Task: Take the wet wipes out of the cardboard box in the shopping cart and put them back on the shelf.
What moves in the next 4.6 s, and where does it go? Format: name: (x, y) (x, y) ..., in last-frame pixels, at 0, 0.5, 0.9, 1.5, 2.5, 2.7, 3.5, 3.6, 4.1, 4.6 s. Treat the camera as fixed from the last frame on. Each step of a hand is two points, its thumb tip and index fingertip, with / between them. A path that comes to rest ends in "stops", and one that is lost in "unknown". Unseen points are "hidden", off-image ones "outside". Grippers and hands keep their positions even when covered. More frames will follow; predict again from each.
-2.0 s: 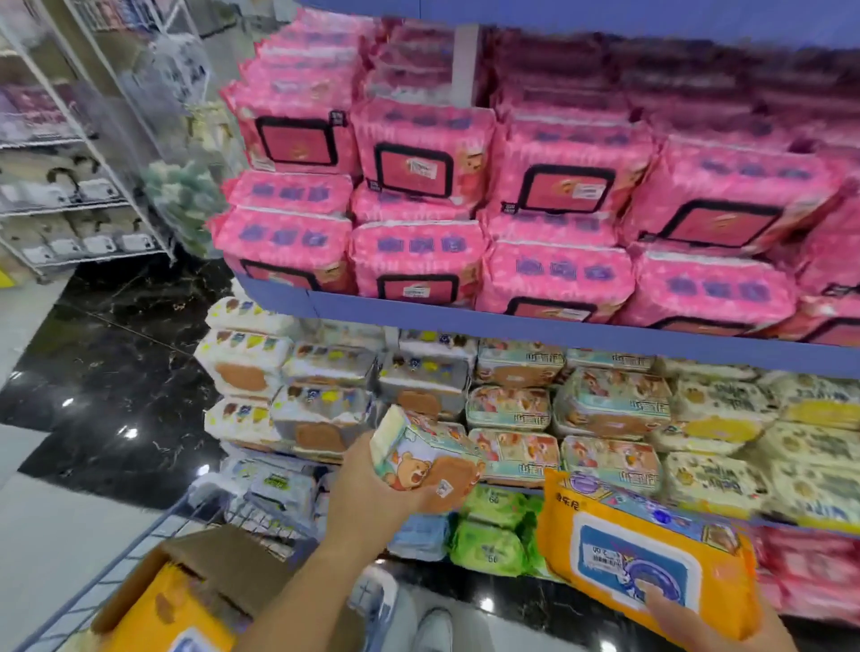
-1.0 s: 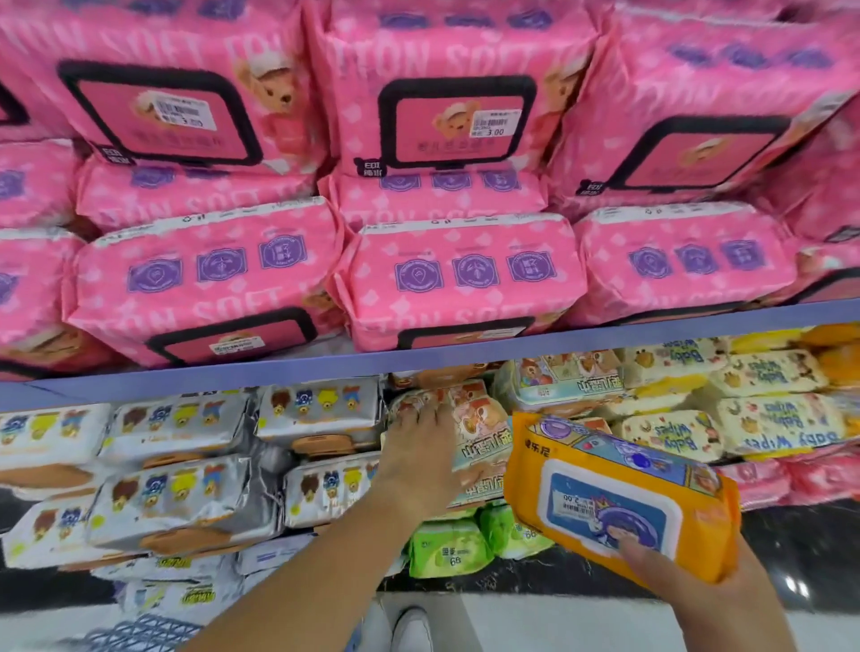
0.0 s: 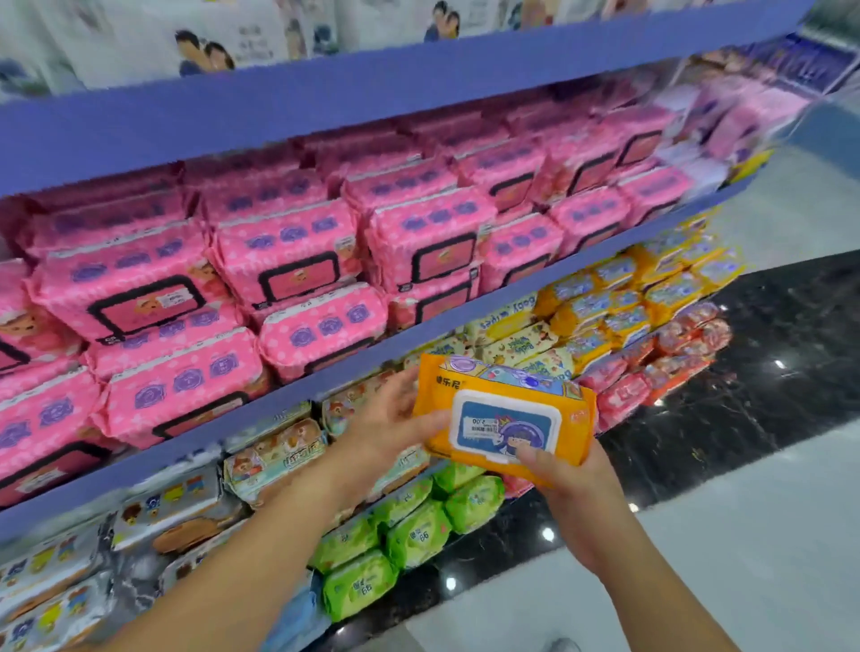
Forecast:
orange wipes pack with blue label: (505, 418) (779, 369) (789, 293) (731, 243) (651, 269) (656, 268) (720, 245) (720, 245) hidden hidden
left hand: (462, 416)/(442, 375) (708, 388)/(670, 350) (756, 317)/(710, 284) (709, 266)/(668, 260) (628, 302)/(605, 279) (635, 295)/(612, 286) (671, 271)/(641, 292) (676, 279)/(641, 299) (727, 467)/(671, 486) outside
right hand: (508, 459)/(517, 410) (762, 405)/(756, 354) (779, 329)/(774, 292) (730, 269)/(718, 253) (647, 289)/(640, 283) (651, 282)/(643, 278) (685, 244)/(665, 251) (677, 251)/(653, 258) (672, 374)/(625, 378) outside

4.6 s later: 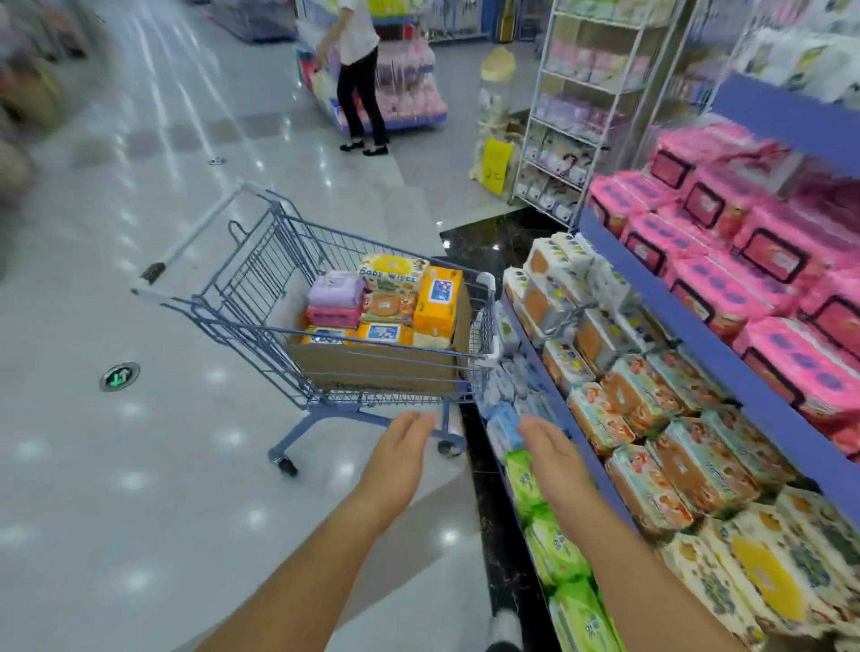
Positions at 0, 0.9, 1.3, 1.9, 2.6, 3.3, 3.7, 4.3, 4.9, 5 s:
purple wipes pack: (336, 289) (336, 289) (336, 289) (336, 289) (321, 282) (314, 277) (332, 244) (440, 215) (630, 383) (673, 429)
cream and yellow Baby Wipes pack: (391, 272) (391, 272) (391, 272) (390, 270) (386, 263) (386, 258) (394, 235) (491, 227) (733, 538) (807, 638)
left hand: (426, 410)/(425, 405) (358, 265)/(356, 276) (337, 266)/(334, 277) (337, 279)/(325, 292) (322, 276)/(316, 280) (315, 274)/(308, 273) (336, 239)/(328, 239) (439, 211)/(438, 208) (633, 384)/(632, 370) (670, 427)/(668, 409)
right hand: (525, 418)/(523, 413) (405, 265)/(413, 272) (394, 259)/(406, 269) (395, 257)/(433, 286) (388, 263)/(386, 274) (377, 251)/(387, 264) (398, 230)/(409, 234) (494, 225)/(517, 228) (725, 516)/(793, 549) (779, 593)/outside

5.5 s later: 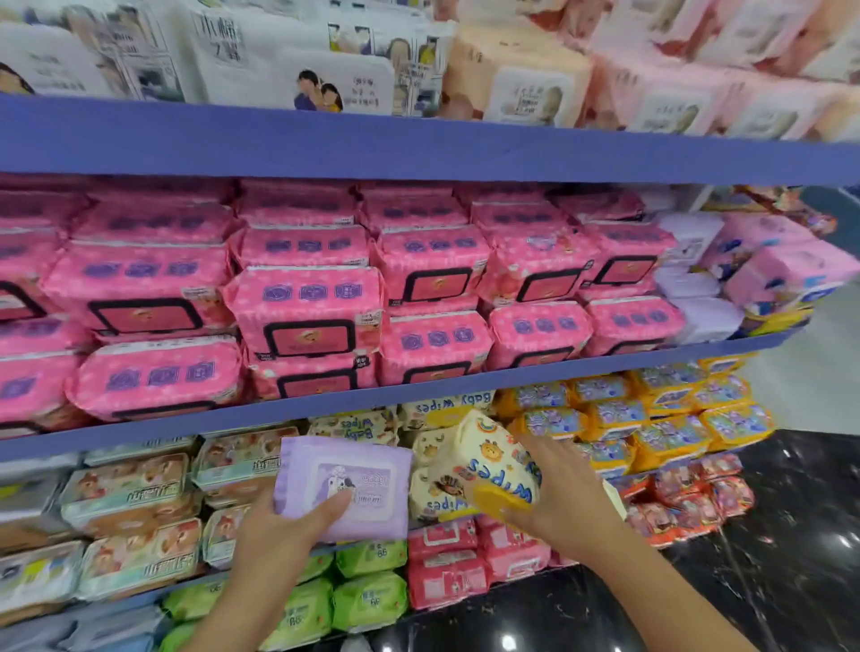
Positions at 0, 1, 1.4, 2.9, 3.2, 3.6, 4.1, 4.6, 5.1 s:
purple wipes pack: (344, 488) (386, 471) (426, 422) (799, 266) (759, 234) (734, 232) (726, 252) (755, 238) (794, 248)
cream and yellow Baby Wipes pack: (481, 467) (449, 433) (476, 436) stops
left hand: (352, 498)/(324, 485) (392, 477)/(364, 481) (432, 432)/(409, 427) (772, 276)/(737, 245) (743, 237)/(724, 214) (719, 235)/(693, 219) (708, 249)/(684, 235) (727, 222)/(705, 210) (742, 294)/(685, 286)
right hand: (490, 505)/(510, 429) (457, 448)/(445, 408) (482, 403)/(476, 408) (825, 270)/(810, 236) (777, 239)/(766, 208) (747, 237)/(733, 216) (731, 243)/(736, 245) (764, 219)/(752, 214) (743, 281)/(711, 270)

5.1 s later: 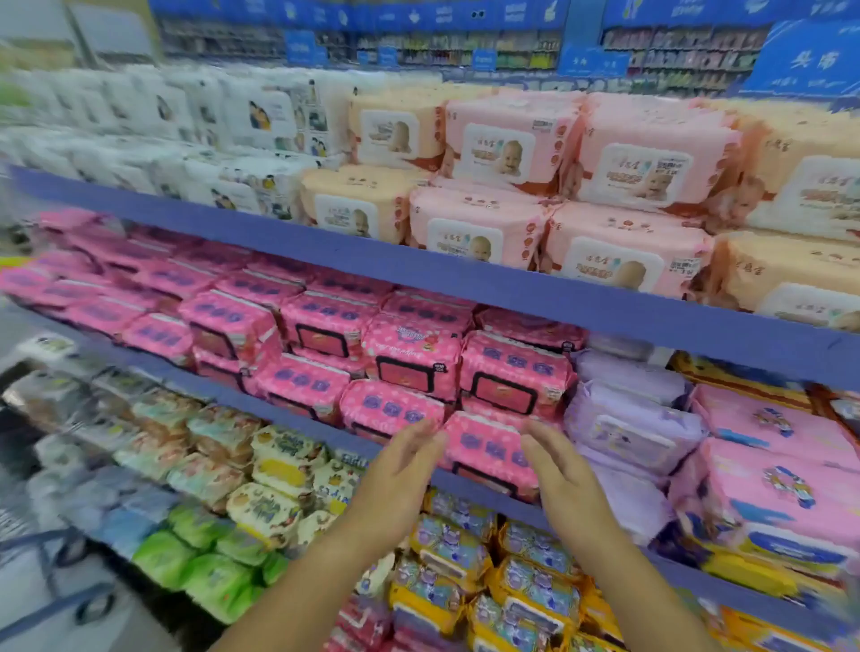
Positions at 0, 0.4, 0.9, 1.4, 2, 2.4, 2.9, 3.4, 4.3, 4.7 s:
left hand: (445, 430)/(439, 410) (80, 611)/(105, 561) outside outside outside outside outside outside outside outside
right hand: (524, 436)/(519, 415) (214, 568)/(251, 520) outside outside outside outside outside outside outside outside

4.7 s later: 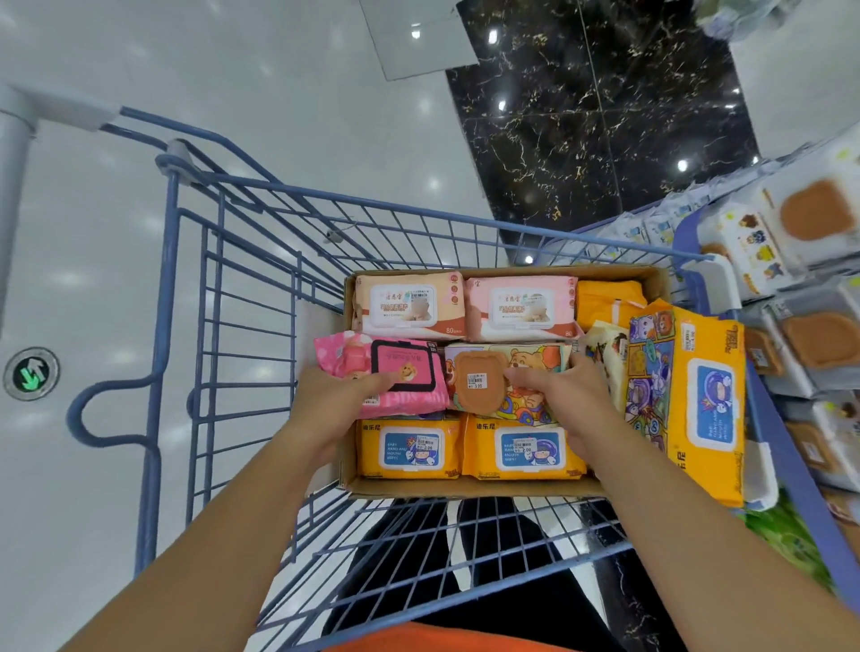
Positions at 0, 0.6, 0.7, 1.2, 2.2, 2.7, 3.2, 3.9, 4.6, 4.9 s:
pink wipes pack with black-rimmed lid: (384, 374) (475, 291) (650, 288) hidden outside outside outside outside hidden hidden
cartoon bear wipes pack with brown lid: (507, 380) (818, 403) outside hidden outside outside outside outside hidden hidden
left hand: (392, 385)/(378, 367) (529, 395)/(459, 249) unknown
right hand: (503, 376)/(533, 357) outside/(830, 382) outside unknown

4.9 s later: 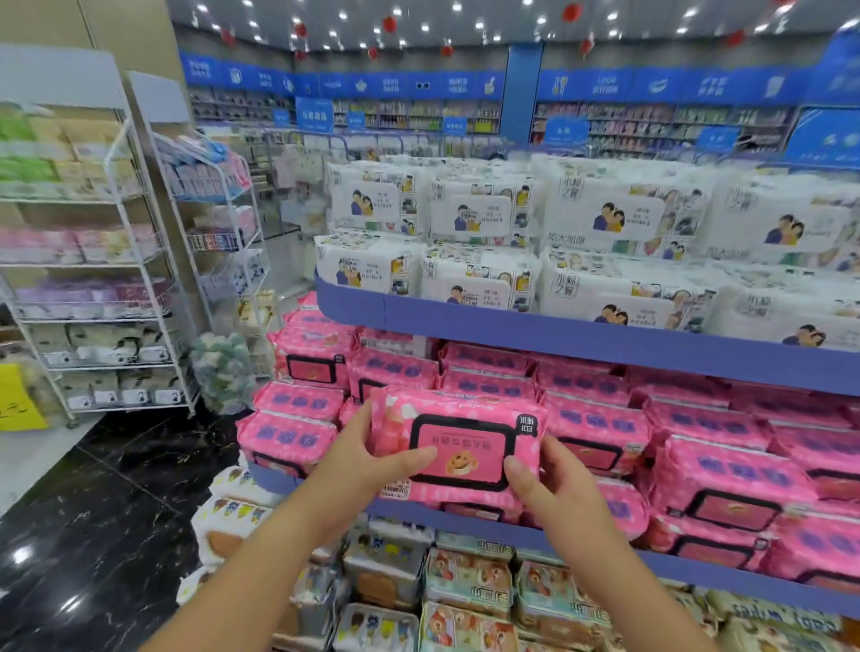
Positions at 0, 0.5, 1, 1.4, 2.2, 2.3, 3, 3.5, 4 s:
pink wipes pack with black-rimmed lid: (457, 450) (307, 392) (287, 373) (286, 372) (286, 388) (286, 388) hidden hidden hidden
left hand: (439, 455)/(387, 383) (285, 415)/(275, 375) (273, 402)/(263, 356) (268, 388)/(263, 358) (202, 557)/(193, 545) (162, 626)/(154, 611) outside outside outside
right hand: (506, 456)/(509, 427) (335, 412)/(349, 382) (318, 381)/(343, 360) (321, 383)/(343, 375) (290, 513)/(303, 486) (265, 557)/(279, 523) outside outside outside

